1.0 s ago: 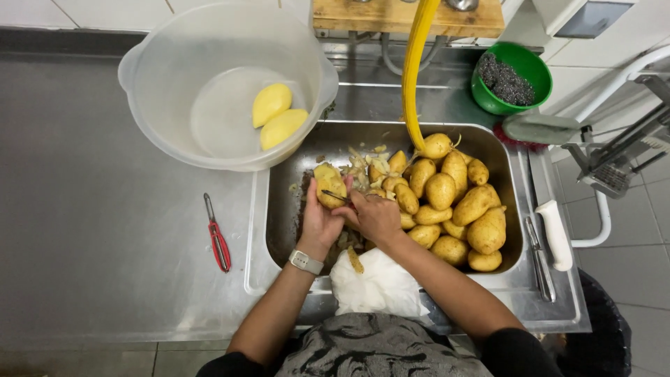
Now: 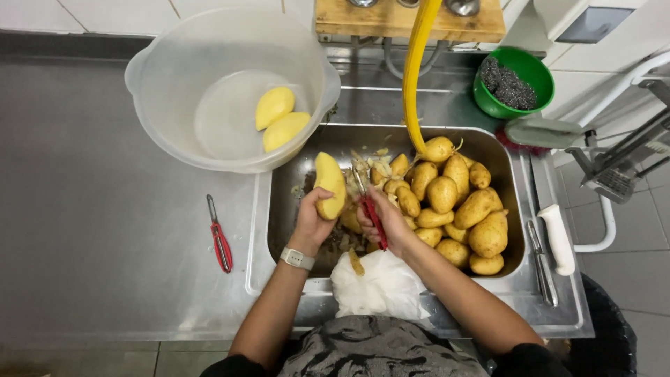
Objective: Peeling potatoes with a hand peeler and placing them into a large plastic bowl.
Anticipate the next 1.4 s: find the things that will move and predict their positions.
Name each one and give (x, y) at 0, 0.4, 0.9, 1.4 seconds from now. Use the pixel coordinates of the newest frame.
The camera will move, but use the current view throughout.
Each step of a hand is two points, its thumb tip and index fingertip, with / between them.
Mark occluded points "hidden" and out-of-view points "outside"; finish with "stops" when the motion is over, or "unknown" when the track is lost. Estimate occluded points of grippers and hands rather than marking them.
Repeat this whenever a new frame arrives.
red-handled peeler: (370, 209) (356, 182) (357, 186) (357, 180)
left hand: (333, 191)/(335, 179) (322, 171)/(348, 169) (323, 169)/(352, 168) (321, 173)/(348, 173)
right hand: (373, 188)/(357, 205) (355, 187)/(356, 180) (359, 188)/(365, 187) (337, 217)/(359, 179)

